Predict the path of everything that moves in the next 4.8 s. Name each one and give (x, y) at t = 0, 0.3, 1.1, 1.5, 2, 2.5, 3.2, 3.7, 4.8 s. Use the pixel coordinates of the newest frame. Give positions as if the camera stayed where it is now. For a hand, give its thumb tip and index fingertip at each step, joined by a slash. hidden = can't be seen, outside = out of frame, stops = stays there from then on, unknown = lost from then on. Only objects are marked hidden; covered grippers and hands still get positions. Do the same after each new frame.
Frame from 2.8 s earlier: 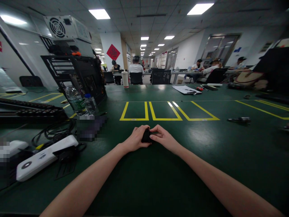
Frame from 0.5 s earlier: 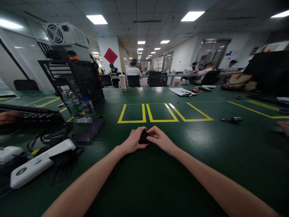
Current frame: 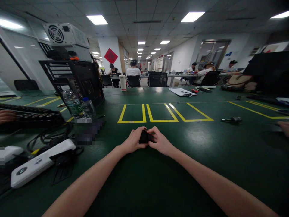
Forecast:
left hand: (147, 145)/(148, 130) (148, 144)/(148, 129) (149, 146)/(149, 130) (149, 147)/(148, 131) (150, 151)/(150, 133) stops

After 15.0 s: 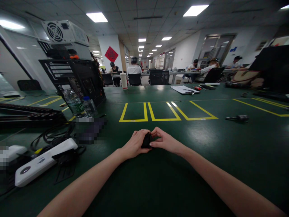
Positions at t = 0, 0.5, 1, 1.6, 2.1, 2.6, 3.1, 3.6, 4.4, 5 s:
right hand: (151, 144)/(151, 137) (151, 144)/(152, 137) (151, 144)/(151, 137) (151, 144)/(152, 137) (152, 145)/(151, 137) (151, 142)/(151, 137) (151, 140)/(151, 136) (150, 138)/(150, 137) (152, 144)/(151, 137) (152, 146)/(151, 137)

